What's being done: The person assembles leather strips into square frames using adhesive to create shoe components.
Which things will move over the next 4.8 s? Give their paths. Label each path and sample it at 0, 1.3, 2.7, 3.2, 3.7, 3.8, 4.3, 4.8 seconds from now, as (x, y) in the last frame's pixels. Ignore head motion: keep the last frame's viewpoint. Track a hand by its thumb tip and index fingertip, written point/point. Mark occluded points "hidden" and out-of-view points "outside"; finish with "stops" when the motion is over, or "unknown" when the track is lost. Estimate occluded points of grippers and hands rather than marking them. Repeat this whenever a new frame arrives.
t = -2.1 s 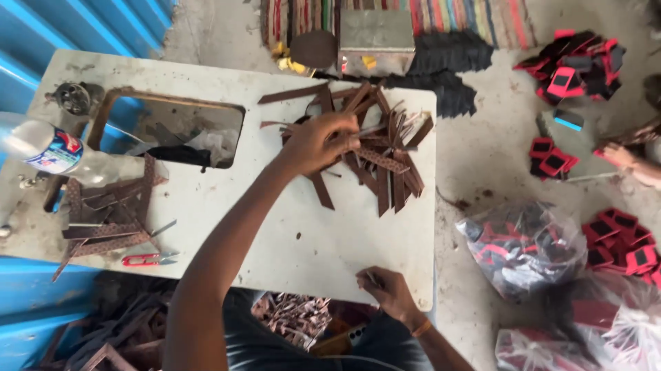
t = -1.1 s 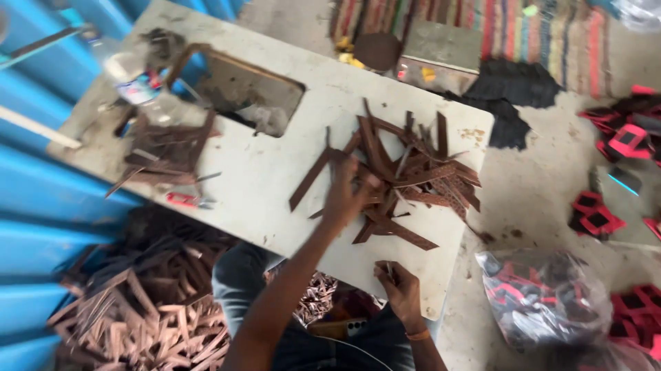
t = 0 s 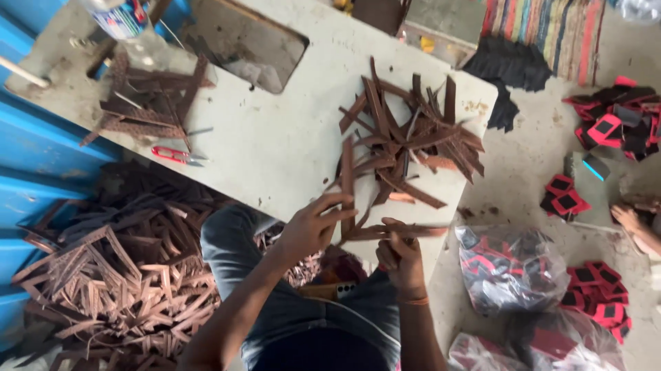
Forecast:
V-shaped brown leather strap: (349, 214) (354, 206) (364, 209) stops
thin brown leather strip: hidden (359, 224) hidden (329, 221) (328, 225) stops
left hand: (335, 220)/(353, 213) (345, 231)/(343, 221) (349, 233)/(347, 230) (344, 223)/(343, 222) stops
right hand: (396, 235)/(380, 224) (367, 224)/(374, 220) (354, 236)/(357, 232) (362, 236)/(364, 227) stops

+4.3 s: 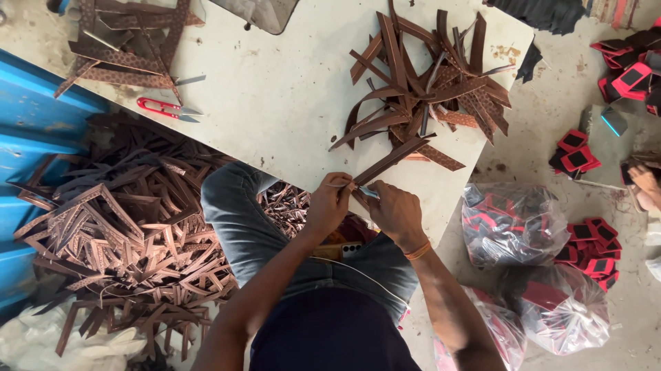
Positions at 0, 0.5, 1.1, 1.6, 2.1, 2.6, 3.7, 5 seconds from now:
V-shaped brown leather strap: (374, 170) (374, 171) (374, 172) (374, 173) (374, 170) (374, 171) (374, 171) (302, 232)
thin brown leather strip: (337, 185) (336, 186) (330, 179) (335, 183) (329, 182) (338, 182) (324, 175) hidden
left hand: (351, 186)/(351, 184) (349, 185)/(350, 185) (349, 181)/(348, 181) (351, 182)/(350, 183) (348, 181)/(350, 182) (348, 183)/(347, 181) (339, 175)/(340, 180) (279, 219)/(286, 217)
right hand: (371, 196)/(373, 189) (368, 194)/(371, 190) (363, 197)/(370, 194) (359, 195)/(371, 197) (361, 192)/(371, 192) (360, 194)/(367, 190) (358, 195)/(363, 182) (344, 236)/(340, 222)

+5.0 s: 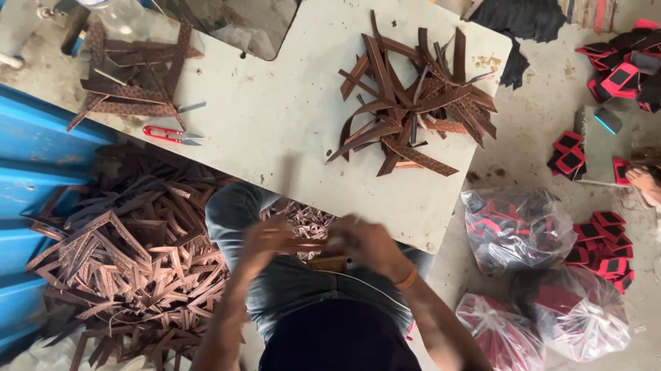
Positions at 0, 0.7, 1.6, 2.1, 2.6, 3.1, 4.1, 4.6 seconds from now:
small metal blade: hidden (392, 209) (385, 246) hidden hidden hidden hidden hidden
V-shaped brown leather strap: hidden (377, 119) (360, 202) (356, 198) (358, 198) (357, 191) (357, 197) (357, 197)
thin brown leather strip: hidden hidden (388, 195) (367, 197) (369, 196) (356, 201) (326, 213) (332, 192)
left hand: (277, 231)/(284, 229) (364, 109)/(363, 95) (354, 196)/(370, 192) (349, 200)/(353, 190) (355, 204)/(354, 188) (349, 193)/(352, 188) (345, 216)/(349, 210) (341, 208)/(351, 207)
right hand: (339, 241)/(335, 228) (374, 206)/(372, 201) (368, 237)/(367, 234) (379, 196)/(381, 189) (377, 197)/(383, 193) (362, 210)/(368, 201) (374, 239)/(361, 222) (368, 228)/(369, 217)

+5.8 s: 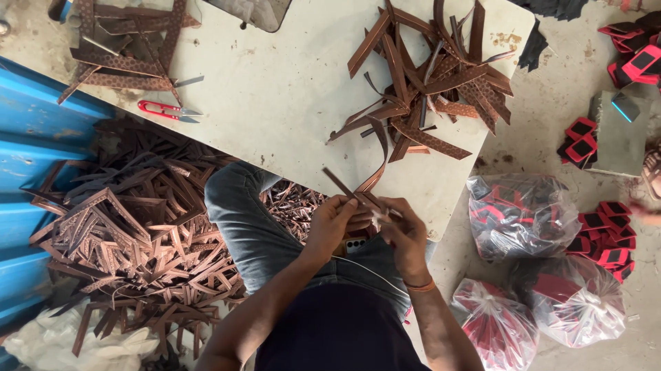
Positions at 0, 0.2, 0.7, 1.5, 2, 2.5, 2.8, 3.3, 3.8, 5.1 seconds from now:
small metal blade: hidden hidden (466, 218) (410, 207) (405, 206) (397, 207) (392, 208) hidden hidden hidden
V-shaped brown leather strap: (364, 189) (364, 189) (364, 189) (364, 189) (364, 189) (340, 198) (140, 213) hidden hidden hidden
V-shaped brown leather strap: (383, 21) (383, 21) (383, 21) (383, 21) (383, 21) (383, 21) (383, 21) (383, 21) (393, 16) (376, 198)
thin brown leather strip: (343, 188) (340, 186) (301, 178) (266, 215) hidden hidden hidden hidden hidden hidden
left hand: (352, 201)/(361, 203) (350, 200)/(359, 203) (313, 193)/(320, 192) (241, 209)/(250, 208) (204, 209)/(220, 201) (340, 205)/(338, 196) (180, 212)/(190, 210) (378, 236)/(378, 235) (365, 49)/(349, 50) (355, 215)/(363, 217)
right hand: (383, 218)/(381, 201) (390, 218)/(388, 211) (444, 207)/(440, 206) (395, 202)/(395, 197) (390, 199)/(391, 193) (370, 216)/(371, 212) (375, 207)/(376, 205) (415, 235)/(411, 225) (452, 248)/(457, 247) (415, 240)/(409, 224)

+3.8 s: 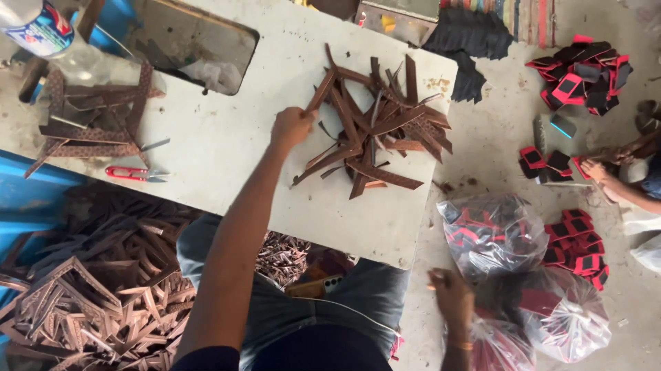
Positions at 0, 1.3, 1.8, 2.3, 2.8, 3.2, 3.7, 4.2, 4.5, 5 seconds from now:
V-shaped brown leather strap: (330, 77) (331, 233) (344, 219) (342, 221) (345, 223) stops
thin brown leather strip: hidden (304, 240) (364, 227) (352, 233) (307, 228) (306, 230) (307, 230) (308, 229) (307, 228) (315, 225)
left hand: (314, 105)/(301, 108) (330, 255)/(338, 256) (332, 232)/(333, 222) (344, 241)/(340, 228) (337, 240)/(336, 235) (335, 237)/(336, 233) (336, 238)/(337, 233) (339, 236)/(337, 232) (338, 233)/(336, 231) (335, 230)/(334, 232)
right hand: (431, 273)/(436, 271) (378, 270)/(369, 255) (370, 245)/(365, 234) (359, 239)/(364, 237) (360, 247)/(366, 227) (351, 248)/(355, 241) (346, 247)/(349, 241) (343, 245)/(353, 244) (348, 245)/(351, 239) (346, 243)/(349, 239)

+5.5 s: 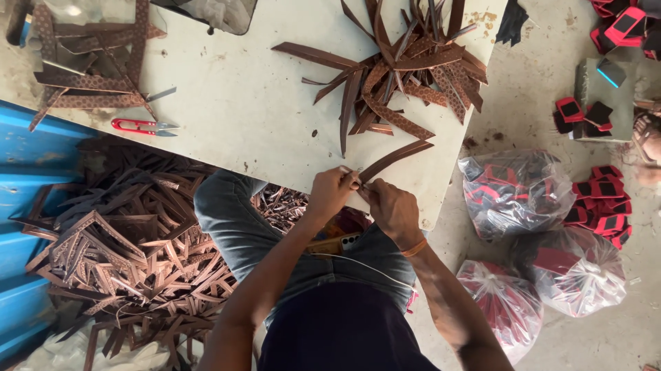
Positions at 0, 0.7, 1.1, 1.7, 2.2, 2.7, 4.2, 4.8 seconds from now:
thin brown leather strip: (345, 170) (337, 179) (330, 176) (347, 177) (345, 178) (346, 177) (332, 173) (325, 174)
left hand: (357, 175)/(355, 179) (353, 183)/(356, 182) (353, 184)/(355, 179) (349, 174)/(349, 178) (348, 175)/(348, 179) (348, 176)/(347, 178) (338, 169)/(344, 179) (331, 172)/(342, 178)
right hand: (368, 191)/(372, 189) (368, 189)/(376, 184) (364, 190)/(373, 183) (368, 190)/(376, 185) (365, 191)/(373, 185) (363, 187)/(372, 181) (357, 188)/(366, 181) (360, 184)/(364, 176)

